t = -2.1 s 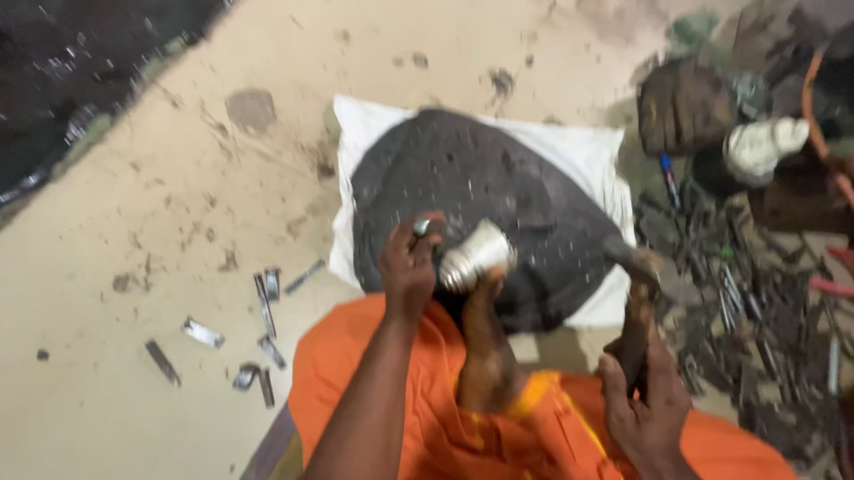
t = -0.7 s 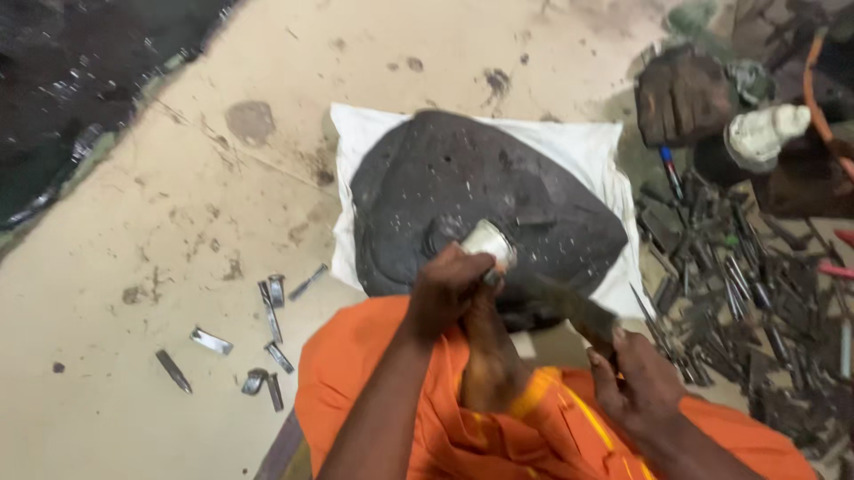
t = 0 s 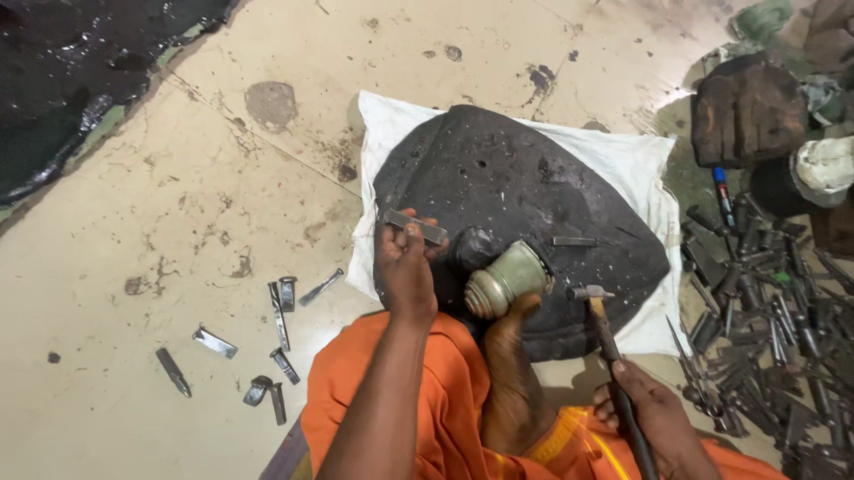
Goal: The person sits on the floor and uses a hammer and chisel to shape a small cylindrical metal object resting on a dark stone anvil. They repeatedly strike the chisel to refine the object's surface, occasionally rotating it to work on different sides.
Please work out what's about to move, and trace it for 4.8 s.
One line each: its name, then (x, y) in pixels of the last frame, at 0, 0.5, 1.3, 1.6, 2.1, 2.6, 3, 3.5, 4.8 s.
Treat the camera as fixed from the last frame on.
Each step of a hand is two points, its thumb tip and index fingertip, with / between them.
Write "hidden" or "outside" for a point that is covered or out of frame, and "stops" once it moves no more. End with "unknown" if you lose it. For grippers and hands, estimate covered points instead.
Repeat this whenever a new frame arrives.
wooden-handled hammer: (608, 349) (596, 345) (630, 378) (640, 358) (660, 318) (660, 318) hidden hidden (661, 171)
ridged silver cylindrical piece: (507, 279) (507, 279) (507, 279) (507, 279) (514, 294) (513, 283) (519, 284) (508, 286) (521, 291)
flat steel chisel: (415, 227) (379, 457) hidden hidden hidden hidden hidden hidden (496, 244)
left hand: (411, 227)/(411, 214) (441, 431)/(437, 419) (489, 390)/(502, 370) (403, 228)/(415, 194) (459, 290)/(486, 209) (477, 329)/(486, 230) (494, 327)/(496, 241) (498, 315)/(467, 253) (504, 242)/(507, 235)
right hand: (623, 365)/(603, 366) (606, 344)/(574, 363) (603, 357)/(611, 355) (572, 337)/(607, 275) (535, 266)/(545, 232) (546, 273)/(550, 270) (537, 263)/(552, 266) (523, 249)/(548, 269) (702, 263)/(701, 206)

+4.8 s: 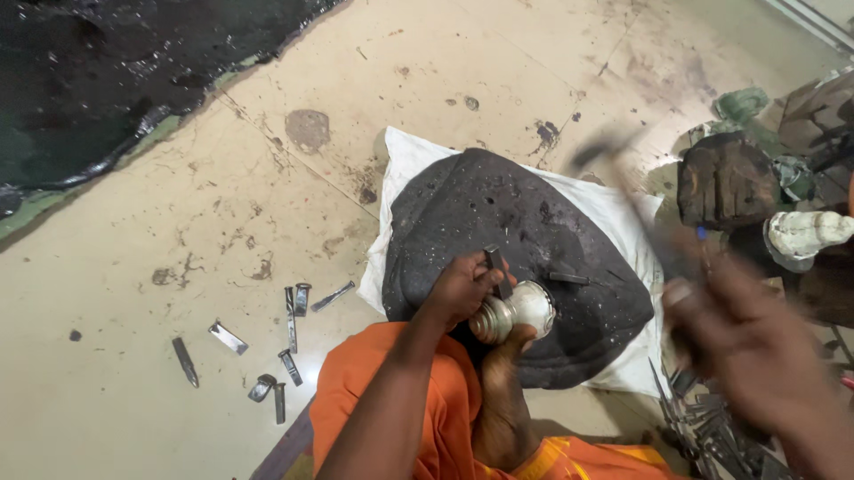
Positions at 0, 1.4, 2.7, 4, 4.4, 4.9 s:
wooden-handled hammer: (647, 220) hidden (594, 320) (740, 434) (605, 382) (635, 366)
flat steel chisel: (498, 272) (513, 278) (517, 280) (534, 305) (536, 318) (478, 264)
left hand: (505, 270)/(508, 265) (512, 283)/(513, 283) (517, 294)/(522, 291) (524, 314)/(535, 306) (526, 333)/(536, 314) (486, 271)/(496, 259)
right hand: (678, 301)/(680, 253) (726, 301)/(716, 291) (635, 396)/(637, 342) (641, 443)/(660, 410) (622, 456)/(636, 423) (588, 397)/(593, 400)

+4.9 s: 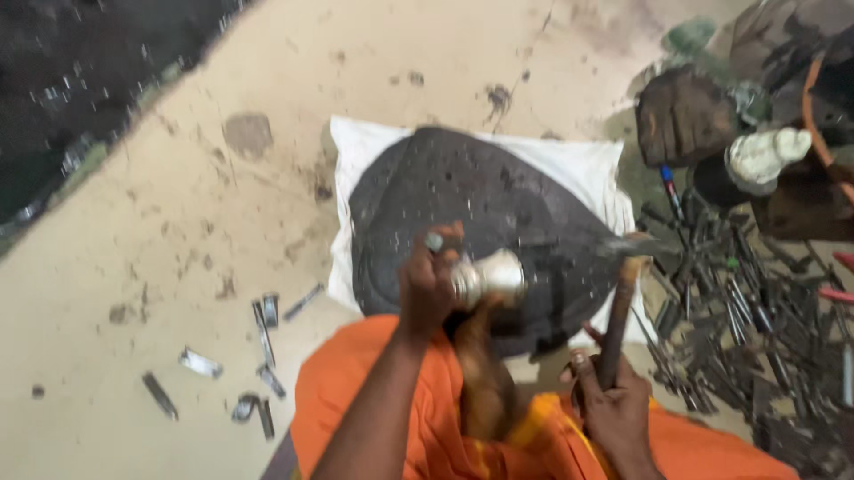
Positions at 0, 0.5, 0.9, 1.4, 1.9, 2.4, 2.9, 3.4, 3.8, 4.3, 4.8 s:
wooden-handled hammer: (618, 317) (516, 213) (514, 224) (639, 116) (623, 86) (528, 215) (577, 144) (824, 204) (718, 272) (617, 304) (667, 351)
flat steel chisel: (439, 243) (444, 222) (451, 238) (478, 242) (475, 240) (474, 243) (484, 247) (490, 248) (495, 258) (499, 264) (503, 276)
left hand: (448, 249)/(456, 235) (457, 228)/(458, 217) (457, 237)/(458, 225) (480, 249)/(484, 242) (476, 245)/(481, 237) (477, 246)/(481, 238) (480, 252)/(485, 248) (485, 270)/(491, 260) (484, 271)/(494, 244) (496, 281)/(498, 251) (497, 289)/(506, 272)
right hand: (575, 357)/(581, 358) (504, 249)/(519, 257) (508, 258)/(522, 260) (652, 199)/(657, 147) (623, 141)/(607, 113) (565, 235)/(559, 211) (632, 223)/(642, 200) (718, 289)/(722, 274) (626, 360)/(627, 330) (634, 373)/(647, 330) (621, 392)/(632, 351)

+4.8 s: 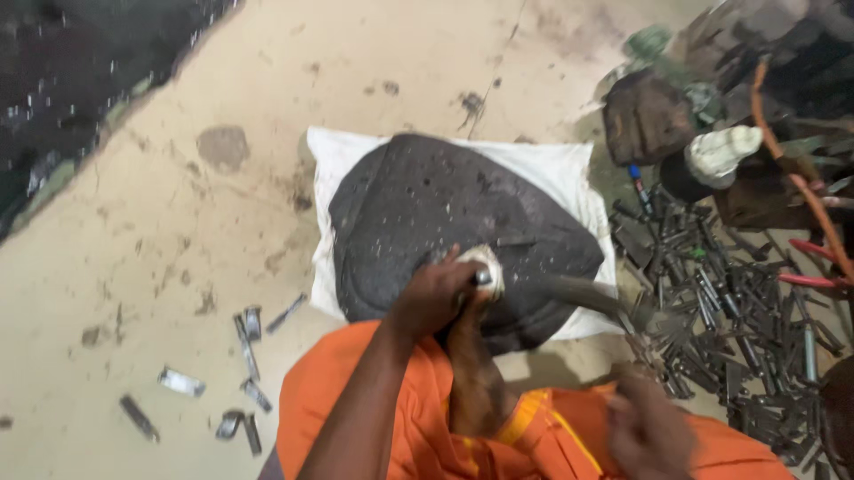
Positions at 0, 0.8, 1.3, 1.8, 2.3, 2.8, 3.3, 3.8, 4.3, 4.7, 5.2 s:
wooden-handled hammer: (638, 340) (564, 273) (493, 216) (520, 213) (522, 170) (510, 216) (658, 97) (608, 281) (568, 287) (633, 331) (593, 272)
flat steel chisel: (482, 277) (449, 241) (425, 238) (429, 247) (451, 244) (452, 246) (454, 251) (461, 256) (467, 265) (473, 272) (440, 243)
left hand: (477, 290)/(485, 274) (447, 250)/(454, 235) (434, 245)/(431, 233) (434, 248)/(437, 237) (449, 252)/(455, 242) (454, 252)/(458, 244) (451, 256)/(459, 252) (452, 261)/(460, 259) (470, 283)/(460, 258) (462, 286)/(468, 264) (442, 250)/(446, 236)
right hand: (598, 383)/(606, 342) (532, 308)/(535, 301) (475, 251)/(502, 240) (503, 255)/(529, 235) (553, 242)/(538, 192) (559, 250)/(553, 214) (653, 267)/(658, 248) (584, 329)/(584, 268) (600, 356)/(607, 316) (608, 379)/(618, 353) (558, 311)/(563, 287)

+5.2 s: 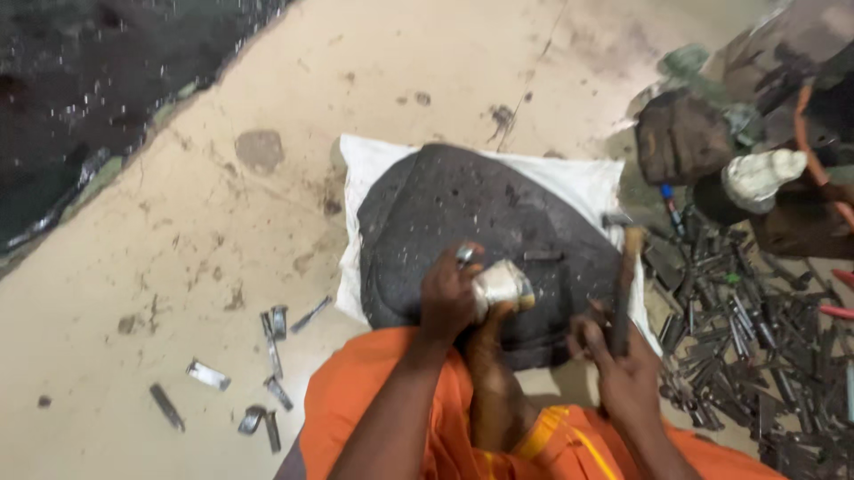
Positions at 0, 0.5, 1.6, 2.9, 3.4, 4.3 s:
wooden-handled hammer: (623, 293) (512, 218) (540, 247) (749, 316) (571, 329) (616, 303)
flat steel chisel: (467, 255) (449, 238) (477, 259) (490, 273) (496, 283) (460, 259)
left hand: (469, 263)/(474, 249) (456, 241)/(454, 231) (476, 265)/(480, 259) (491, 287)/(493, 274) (495, 296)/(498, 275) (465, 264)/(466, 248)
right hand: (584, 331)/(590, 306) (506, 262)/(522, 261) (586, 295)/(579, 260) (662, 372)/(673, 332) (609, 405)/(611, 356) (593, 349)/(597, 338)

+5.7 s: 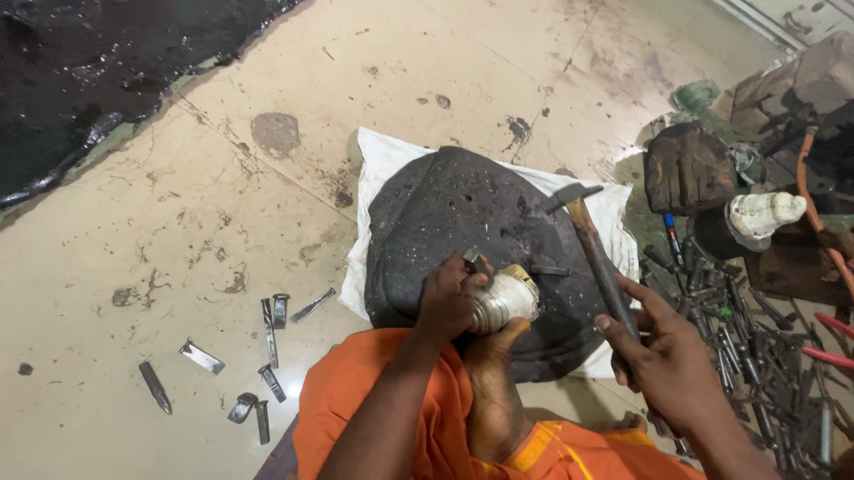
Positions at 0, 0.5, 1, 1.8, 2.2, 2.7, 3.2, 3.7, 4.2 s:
wooden-handled hammer: (599, 267) (584, 276) (575, 285) (597, 396) (568, 400) (561, 408) (575, 420) (575, 408) (580, 416)
flat steel chisel: (474, 263) (478, 266) (489, 275) (407, 242) (243, 330) (290, 309) hidden hidden hidden
left hand: (480, 275)/(483, 264) (487, 273)/(487, 270) (488, 280)/(490, 271) (423, 248)/(422, 241) (255, 338)/(236, 339) (314, 332)/(295, 292) (483, 308)/(484, 265) (474, 287)/(477, 252) (492, 313)/(524, 291)
right hand: (599, 323)/(618, 286) (606, 344)/(614, 284) (609, 367)/(611, 307) (606, 444)/(619, 412) (569, 423)/(562, 410) (557, 417)/(544, 400) (570, 416)/(559, 390) (569, 415)/(552, 397) (576, 420)/(560, 392)

